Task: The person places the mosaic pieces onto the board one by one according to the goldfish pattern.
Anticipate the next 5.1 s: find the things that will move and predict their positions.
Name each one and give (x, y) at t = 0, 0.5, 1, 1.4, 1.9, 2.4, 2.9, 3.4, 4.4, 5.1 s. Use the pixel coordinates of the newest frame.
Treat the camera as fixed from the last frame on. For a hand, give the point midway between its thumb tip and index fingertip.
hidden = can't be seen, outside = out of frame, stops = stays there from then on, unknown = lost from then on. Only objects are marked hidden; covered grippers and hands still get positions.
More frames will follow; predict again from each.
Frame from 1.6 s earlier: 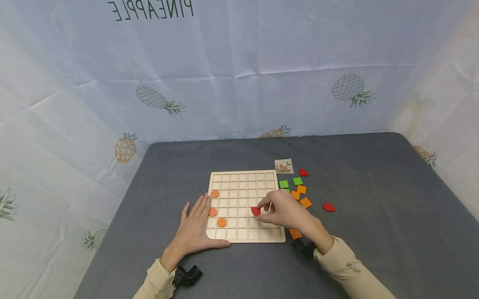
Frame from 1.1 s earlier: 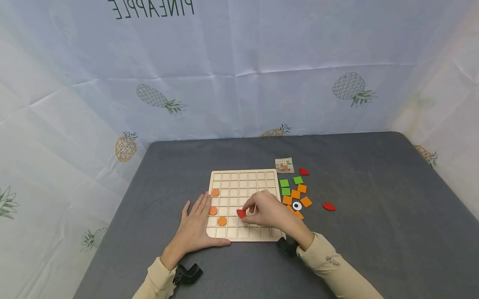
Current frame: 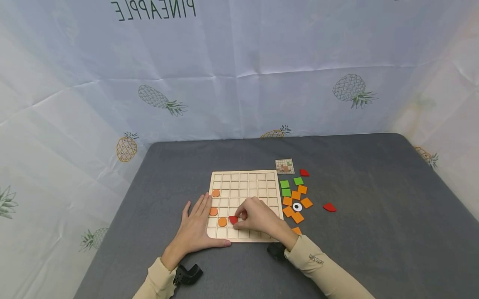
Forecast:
right hand: (234, 227) (233, 227) (234, 227) (237, 224) (250, 219) (270, 212) (289, 205) (295, 209) (298, 211) (297, 213)

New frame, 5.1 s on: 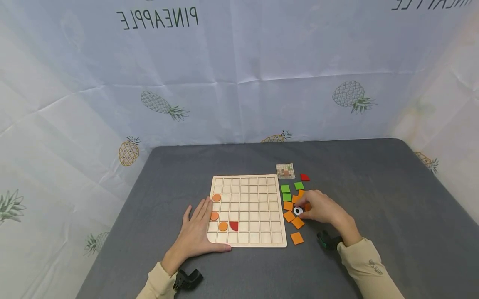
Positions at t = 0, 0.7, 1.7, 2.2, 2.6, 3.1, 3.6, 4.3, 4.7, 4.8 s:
white round eye tile: (298, 211) (297, 211) (290, 203) (276, 197) (265, 198) (243, 205) (234, 213) stops
right hand: (298, 217) (297, 217) (288, 206) (275, 199) (264, 201) (242, 209) (232, 218) stops

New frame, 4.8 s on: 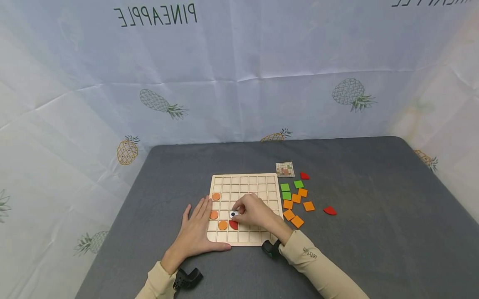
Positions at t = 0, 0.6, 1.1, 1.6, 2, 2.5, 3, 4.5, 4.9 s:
orange square tile: (296, 199) (296, 199) (296, 199) (296, 199) (296, 199) (297, 198) (297, 198) (272, 192) (266, 192)
right hand: (231, 218) (234, 215) (248, 211) (272, 205) (287, 203) (294, 202) (294, 201) (269, 194) (263, 196)

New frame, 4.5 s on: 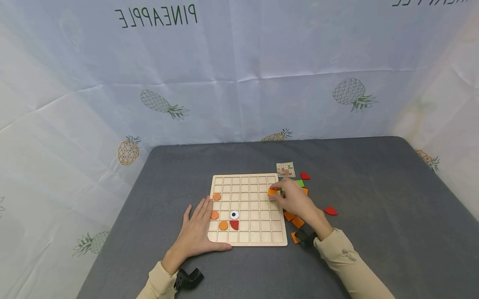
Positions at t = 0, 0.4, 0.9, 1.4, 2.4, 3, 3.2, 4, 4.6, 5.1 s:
orange square tile: (272, 192) (266, 192) (254, 194) (241, 200) (234, 203) stops
right hand: (269, 195) (263, 196) (251, 197) (238, 203) (231, 208) (231, 208) (231, 208) (234, 208) (244, 200) (271, 199)

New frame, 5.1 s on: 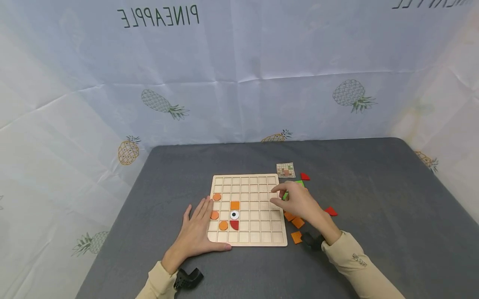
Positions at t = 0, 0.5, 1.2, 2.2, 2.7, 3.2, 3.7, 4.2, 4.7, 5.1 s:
red quarter-circle tile: (332, 212) (332, 212) (332, 212) (329, 214) (324, 209) (323, 209) (322, 209) (316, 205) (307, 200) (289, 194)
right hand: (271, 200) (302, 206) (325, 214) (334, 217) (326, 216) (324, 214) (325, 213) (318, 211) (307, 205) (289, 200)

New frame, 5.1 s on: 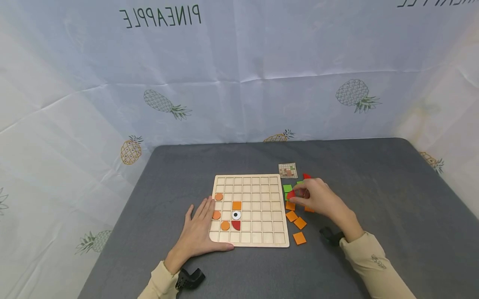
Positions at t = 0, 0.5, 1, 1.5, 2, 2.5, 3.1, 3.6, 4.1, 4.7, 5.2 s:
red quarter-circle tile: (291, 195) (270, 193) (262, 194) (257, 196) (253, 198) (243, 199) (237, 197) stops
right hand: (291, 200) (271, 197) (262, 198) (257, 200) (253, 202) (242, 203) (236, 200) stops

